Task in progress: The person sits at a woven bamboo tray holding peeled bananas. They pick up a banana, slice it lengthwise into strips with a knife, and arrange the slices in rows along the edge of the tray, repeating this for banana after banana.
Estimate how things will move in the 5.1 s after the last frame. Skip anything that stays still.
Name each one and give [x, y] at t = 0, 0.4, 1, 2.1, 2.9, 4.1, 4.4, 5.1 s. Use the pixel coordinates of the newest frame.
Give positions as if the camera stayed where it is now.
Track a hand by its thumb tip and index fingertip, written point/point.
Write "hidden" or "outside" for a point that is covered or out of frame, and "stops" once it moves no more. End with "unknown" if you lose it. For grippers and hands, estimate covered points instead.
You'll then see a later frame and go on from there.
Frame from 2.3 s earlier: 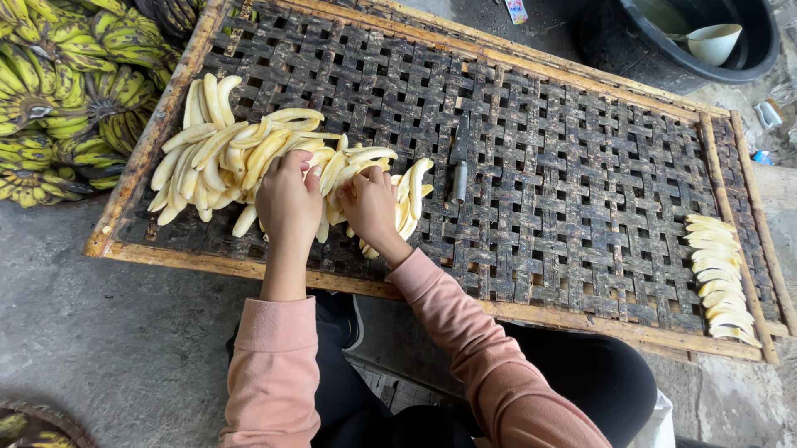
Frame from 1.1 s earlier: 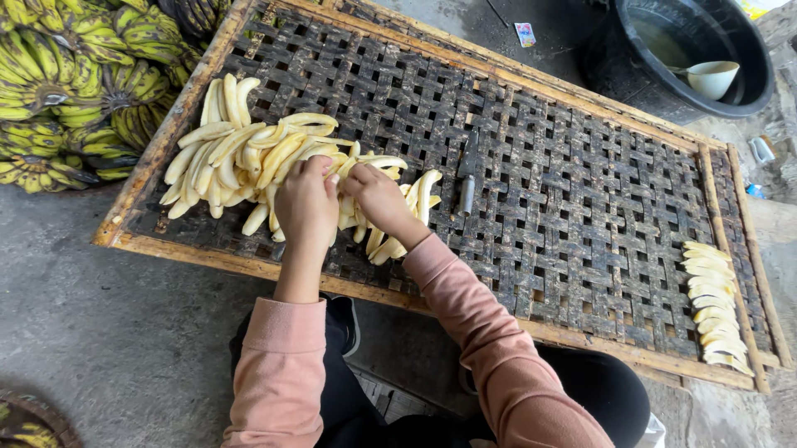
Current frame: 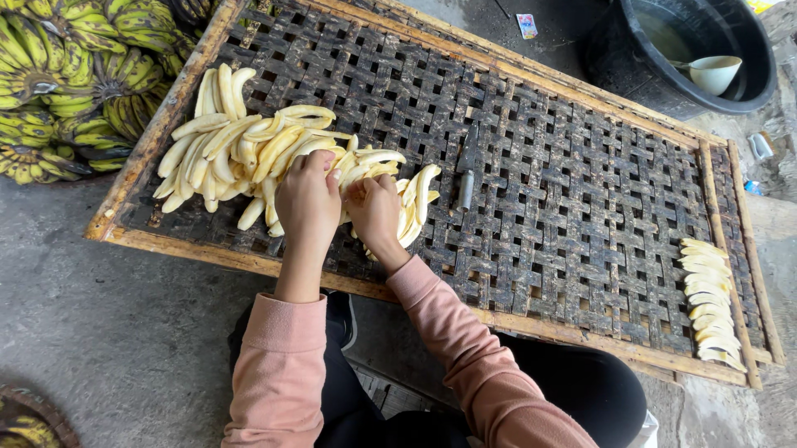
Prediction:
peeled banana slice: hidden hidden hidden [407, 190] [478, 196] [619, 260] [641, 257] [675, 242]
peeled banana slice: hidden hidden hidden hidden hidden [610, 260] [630, 264] [671, 247]
left hand: [334, 172]/[329, 158] [330, 172]/[326, 158] [342, 173]/[337, 158] [381, 155]/[409, 157] [463, 167]/[477, 167] [638, 251]/[633, 247] [656, 240]/[655, 245] [657, 204]/[691, 238]
right hand: [347, 199]/[354, 194] [353, 198]/[358, 181] [351, 182]/[358, 161] [500, 153]/[495, 137] [561, 193]/[567, 172] [733, 237]/[728, 233] [738, 244]/[741, 236] [702, 260]/[695, 244]

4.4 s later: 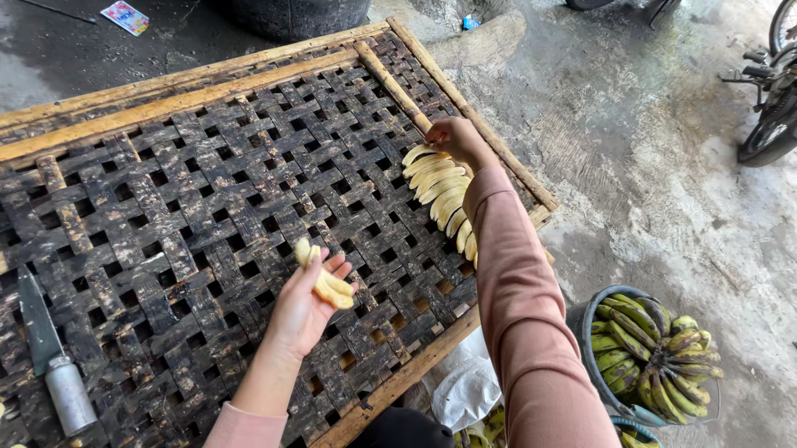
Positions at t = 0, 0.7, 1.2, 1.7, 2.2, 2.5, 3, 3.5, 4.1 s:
peeled banana slice: [321, 279] [348, 221] [350, 166] [380, 101] [386, 93] [399, 131] [406, 132] [391, 127] [391, 127]
peeled banana slice: [333, 280] [355, 223] [399, 135] [407, 137] stops
left hand: [311, 256]/[329, 246] [287, 201]/[361, 199] [357, 149]/[359, 154] [391, 111]/[383, 97] [392, 84]/[390, 70] [392, 129]/[388, 124] [396, 145]/[392, 133] [307, 143]/[306, 120] outside
right hand: [426, 144]/[422, 134] [370, 238]/[345, 232] [397, 129]/[386, 126] [405, 126]/[402, 112] [402, 103]/[396, 93] [406, 126]/[400, 120] [423, 136]/[422, 124] [446, 123]/[442, 112] [291, 291]/[285, 260]

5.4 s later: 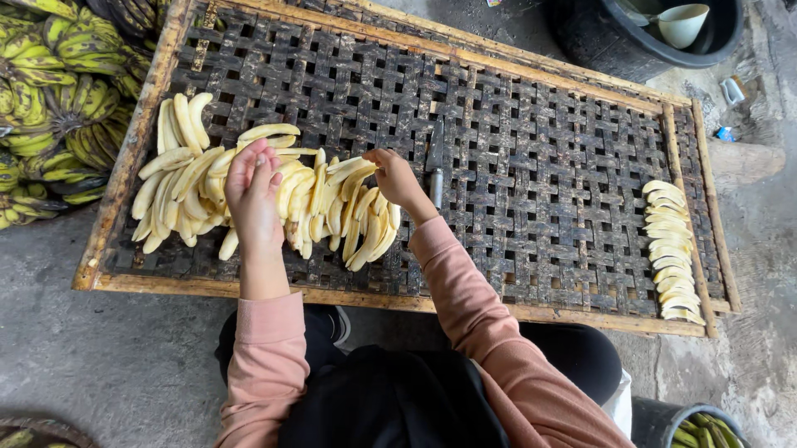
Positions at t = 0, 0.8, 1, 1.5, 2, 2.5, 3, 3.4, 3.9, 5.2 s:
bunch of banana slices: [351, 167] [350, 167] [348, 165] [325, 183] [286, 172] [243, 201] [172, 200] [132, 210] [125, 194] [150, 183]
left hand: [263, 157]/[263, 143] [344, 179]/[328, 166] [349, 171]/[353, 170] [288, 167]/[306, 158] [241, 162]/[263, 152] [199, 168]/[223, 161] [122, 178]/[129, 173] [83, 197]/[82, 184] [105, 172]/[91, 162] [128, 163]/[125, 141]
right hand: [378, 173]/[362, 157] [367, 184]/[359, 176] [363, 182]/[365, 171] [346, 163]/[347, 158] [347, 210]/[348, 183] [361, 200]/[366, 193] [220, 162]/[204, 137] [208, 141]/[199, 132] [142, 133]/[145, 113] [76, 146]/[89, 138]

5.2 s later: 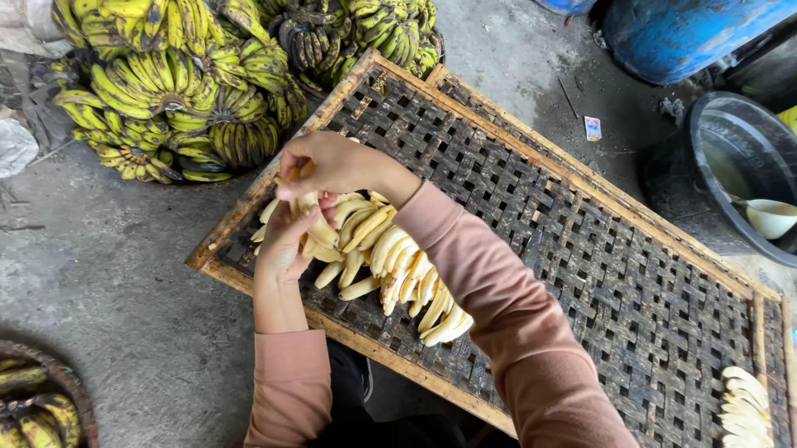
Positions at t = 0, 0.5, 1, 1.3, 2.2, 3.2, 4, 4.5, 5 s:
bunch of banana slices: [311, 224] [252, 213] [364, 254] [489, 324] [665, 372] [697, 360] [706, 367] [707, 373] [720, 358]
peeled banana slice: hidden hidden [538, 236] [666, 363] [771, 394] outside stops
peeled banana slice: hidden hidden hidden hidden [691, 362] [749, 358] [761, 381] [765, 383] [769, 385]
peeled banana slice: hidden hidden hidden hidden hidden hidden [742, 361] [750, 376] [783, 377]
left hand: [312, 206]/[311, 184] [262, 202]/[244, 188] [375, 255]/[367, 231] [494, 323]/[495, 311] [683, 374]/[671, 359] [718, 352]/[706, 350] [727, 364]/[722, 355] [731, 378]/[721, 364] [741, 334]/[741, 348]
right hand: [289, 184]/[296, 177] [306, 184]/[305, 177] [528, 240]/[527, 235] [681, 356]/[671, 361] [768, 383]/[765, 377] [752, 368]/[747, 356] [755, 372]/[752, 364] [758, 373]/[752, 354] [781, 370]/[779, 363]

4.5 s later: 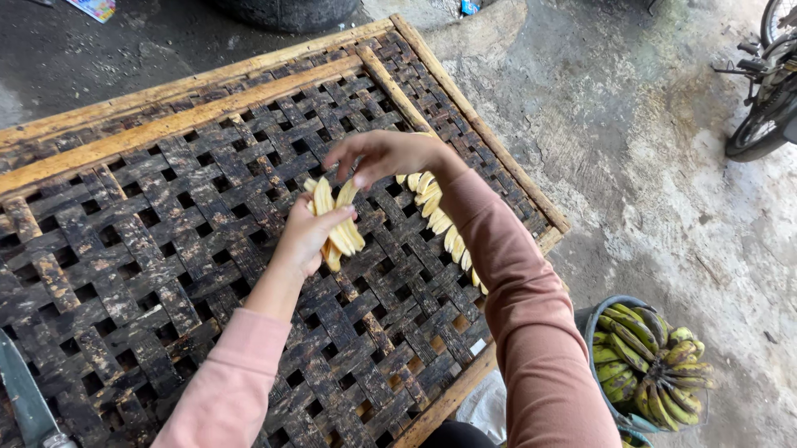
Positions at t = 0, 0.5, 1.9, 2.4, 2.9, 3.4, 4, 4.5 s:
bunch of banana slices: [334, 221] [321, 196] [302, 193] [303, 192] [293, 191] [302, 185] [305, 206] [302, 188]
peeled banana slice: [347, 193] [392, 130] [392, 131] [392, 131] hidden hidden hidden hidden
peeled banana slice: hidden hidden [294, 179] [310, 170] [367, 110] stops
peeled banana slice: hidden hidden hidden [282, 171] [289, 170] [300, 161] [365, 104] [361, 107]
left hand: [348, 206]/[338, 191] [298, 154]/[328, 156] [309, 163]/[311, 152] [290, 159]/[294, 148] [277, 158]/[283, 149] [290, 156]/[287, 148] [286, 170]/[271, 154] [266, 140]/[242, 128]
right hand: [356, 173]/[335, 155] [391, 117]/[384, 111] [375, 111]/[371, 103] [310, 167]/[309, 169] [359, 108]/[352, 105] [341, 129]/[329, 113] [357, 89]/[353, 85] [295, 178]/[278, 138]

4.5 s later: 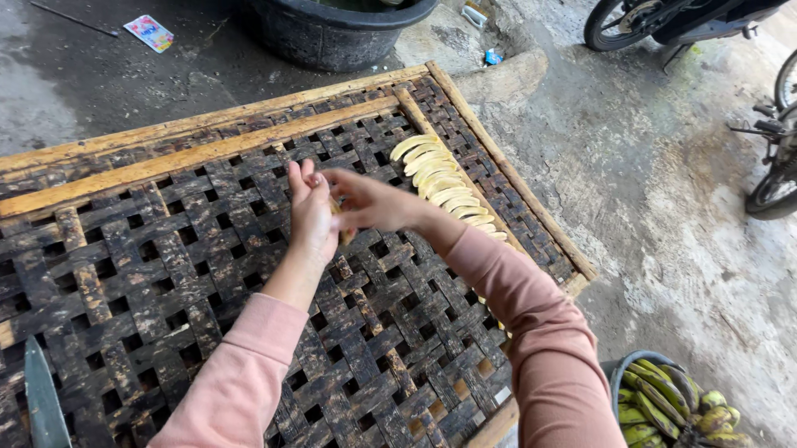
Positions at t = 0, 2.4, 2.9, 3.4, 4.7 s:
bunch of banana slices: [339, 221] [391, 136] [392, 139] stops
right hand: [337, 212]/[322, 173] [403, 130]/[381, 123] [396, 138]/[381, 130] [432, 193]/[417, 158] outside

